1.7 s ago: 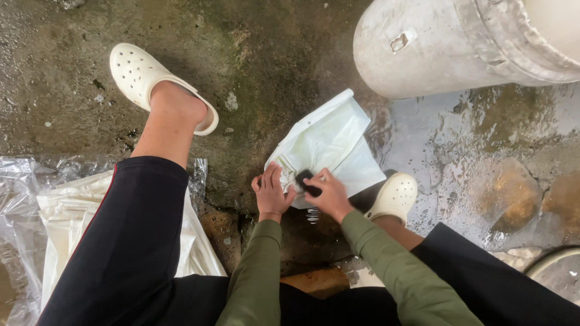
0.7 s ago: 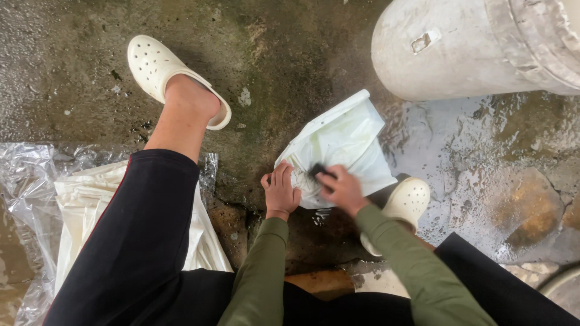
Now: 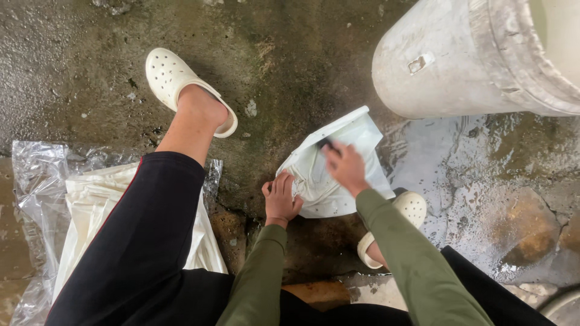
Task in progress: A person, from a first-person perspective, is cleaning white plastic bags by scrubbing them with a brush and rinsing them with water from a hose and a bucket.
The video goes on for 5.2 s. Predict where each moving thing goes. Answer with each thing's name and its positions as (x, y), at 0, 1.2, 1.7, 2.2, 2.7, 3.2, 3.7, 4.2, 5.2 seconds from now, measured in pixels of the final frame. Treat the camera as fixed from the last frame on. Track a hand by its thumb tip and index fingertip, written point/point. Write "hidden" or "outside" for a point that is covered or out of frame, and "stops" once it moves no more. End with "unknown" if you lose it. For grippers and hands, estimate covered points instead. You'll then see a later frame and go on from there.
white plastic bag: (328, 168) (347, 172) (351, 163) (347, 157) (351, 156) (344, 156) stops
black scrub brush: (328, 148) (372, 183) (318, 188) (314, 180) (339, 156) (362, 156) (342, 156) (327, 174) (322, 193)
left hand: (298, 200)/(294, 180) (311, 166)/(313, 172) (291, 175)/(288, 184) (292, 171)/(288, 178) (303, 178)/(299, 173) (320, 192)/(305, 181) (321, 192)/(303, 180) (321, 192)/(304, 180) (295, 188)/(299, 172)
right hand: (327, 165)/(323, 153) (367, 191)/(379, 184) (312, 199)/(314, 188) (305, 192)/(312, 180) (332, 170)/(337, 157) (358, 167)/(361, 156) (339, 169)/(337, 157) (325, 189)/(322, 180) (319, 205)/(320, 196)

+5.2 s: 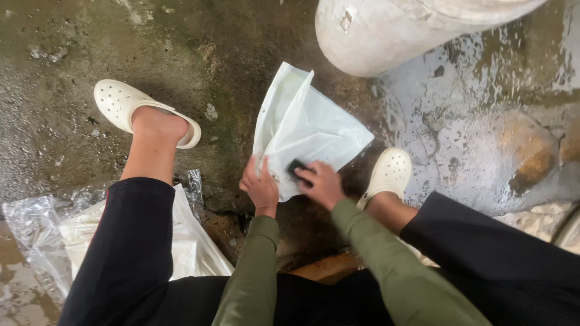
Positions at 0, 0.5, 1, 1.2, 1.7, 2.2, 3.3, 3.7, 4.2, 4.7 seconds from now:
white plastic bag: (304, 129) (307, 128) (304, 126) (303, 129) (303, 130) (307, 132) (300, 120) stops
black scrub brush: (300, 173) (303, 160) (289, 157) (318, 133) (331, 139) (347, 148) (310, 141) (291, 149) (291, 144) (291, 142)
left hand: (268, 176)/(268, 159) (295, 187)/(273, 168) (291, 184)/(273, 165) (288, 185)/(273, 166) (288, 185)/(272, 165) (281, 168)/(276, 164) (308, 183)/(297, 172) (303, 184)/(271, 160) (291, 173)/(275, 160) (288, 179)/(275, 163)
right hand: (300, 185)/(298, 176) (298, 174)/(297, 163) (288, 172)/(287, 162) (315, 146)/(316, 135) (329, 157)/(331, 143) (346, 150)/(354, 148) (306, 152)/(310, 141) (293, 163)/(286, 154) (289, 158)/(286, 147) (292, 157)/(286, 147)

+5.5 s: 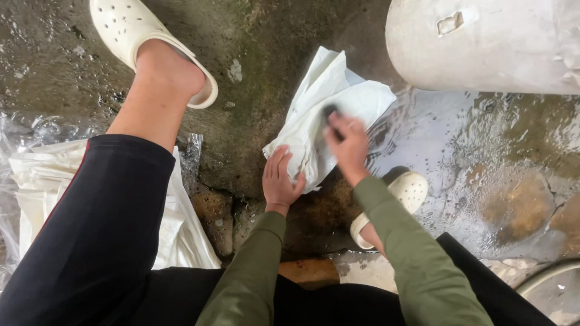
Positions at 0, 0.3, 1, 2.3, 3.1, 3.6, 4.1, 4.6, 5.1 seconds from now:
white plastic bag: (324, 116) (320, 121) (322, 123) (326, 120) (326, 125) (330, 127) (366, 149) hidden hidden
black scrub brush: (333, 121) (381, 95) (381, 104) (374, 154) (327, 163) (329, 165) (391, 181) stops
left hand: (303, 176)/(292, 158) (303, 178)/(292, 164) (300, 174)/(286, 159) (283, 153)/(285, 154) (286, 170)/(265, 166) (284, 171)/(270, 164) (296, 262)/(196, 184) unknown
right hand: (328, 136)/(331, 125) (374, 103)/(381, 95) (374, 118)/(380, 109) (379, 157)/(386, 156) (317, 172)/(321, 164) (319, 175)/(324, 163) (367, 131)/(357, 114) unknown

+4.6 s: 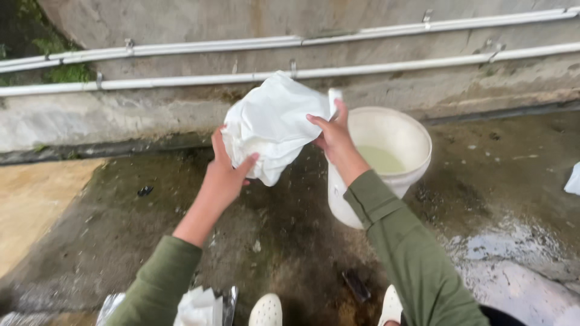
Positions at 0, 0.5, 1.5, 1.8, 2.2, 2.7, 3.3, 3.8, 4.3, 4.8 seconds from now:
white plastic bag: (275, 125) (376, 92) (357, 177) (346, 181) (351, 213) (358, 223) (355, 180) (349, 197) (352, 166) (345, 168)
large white bucket: (381, 163) (381, 163) (354, 182) (353, 196) (358, 194) (358, 193) (353, 187) stops
left hand: (257, 159)/(228, 132) (362, 177)/(362, 153) (356, 238)/(346, 233) (351, 255)/(340, 247) (345, 245)/(343, 247) (343, 238)/(342, 238) (338, 182)/(335, 154) (339, 215)/(337, 207) (358, 174)/(353, 171) (335, 166)/(329, 158)
right hand: (305, 119)/(336, 103) (391, 104)/(398, 90) (372, 206)/(370, 203) (356, 201)/(351, 173) (350, 226)/(350, 227) (349, 212)/(354, 213) (354, 179)/(346, 169) (369, 188)/(368, 185) (359, 193)/(355, 194) (377, 194)/(385, 194)

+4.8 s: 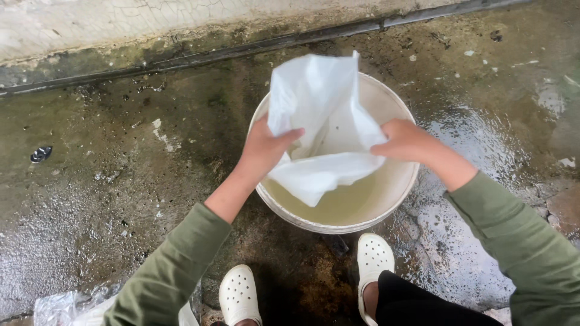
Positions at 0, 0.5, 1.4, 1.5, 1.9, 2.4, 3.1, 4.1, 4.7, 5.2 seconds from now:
white plastic bag: (322, 127) (323, 150) (280, 130) (278, 131) (242, 114) (146, 85) (173, 190) (228, 223) (238, 226) (228, 231)
left hand: (308, 139)/(297, 118) (299, 172)/(283, 128) (248, 146)/(254, 118) (249, 152)/(266, 125) (203, 121)/(214, 88) outside (183, 235)/(200, 233) (237, 244)/(252, 238) (241, 246)/(255, 237) (228, 251)/(209, 240)
right hand: (367, 158)/(377, 152) (393, 117)/(385, 123) (357, 192)/(348, 156) (336, 193)/(329, 157) (319, 155)/(316, 149) (307, 13)/(308, 21) (116, 183)/(121, 154) (238, 221)/(227, 213) (237, 214)/(231, 228) (237, 253)/(229, 246)

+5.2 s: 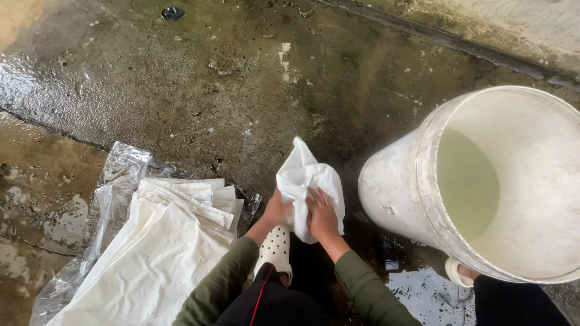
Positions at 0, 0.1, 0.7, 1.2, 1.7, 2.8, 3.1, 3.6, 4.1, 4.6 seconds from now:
white plastic bag: (308, 188) (311, 189) (325, 180) (333, 182) (341, 181) (315, 195) (329, 189) (301, 185) (283, 180) (297, 177)
left hand: (295, 205)/(281, 184) (293, 209)/(284, 188) (305, 199)/(320, 182) (303, 191)/(300, 165) (315, 225)/(308, 205) (321, 191)/(308, 146) (311, 194)/(327, 178) (274, 164)/(281, 156) (309, 231)/(299, 210) (278, 165)/(270, 163)
right hand: (310, 213)/(305, 202) (310, 209)/(307, 192) (316, 214)/(319, 189) (322, 228)/(326, 206) (330, 242)/(334, 221) (315, 207)/(317, 191) (306, 194)/(308, 180) (297, 221)/(284, 210) (328, 190)/(342, 172) (335, 186)/(342, 187)

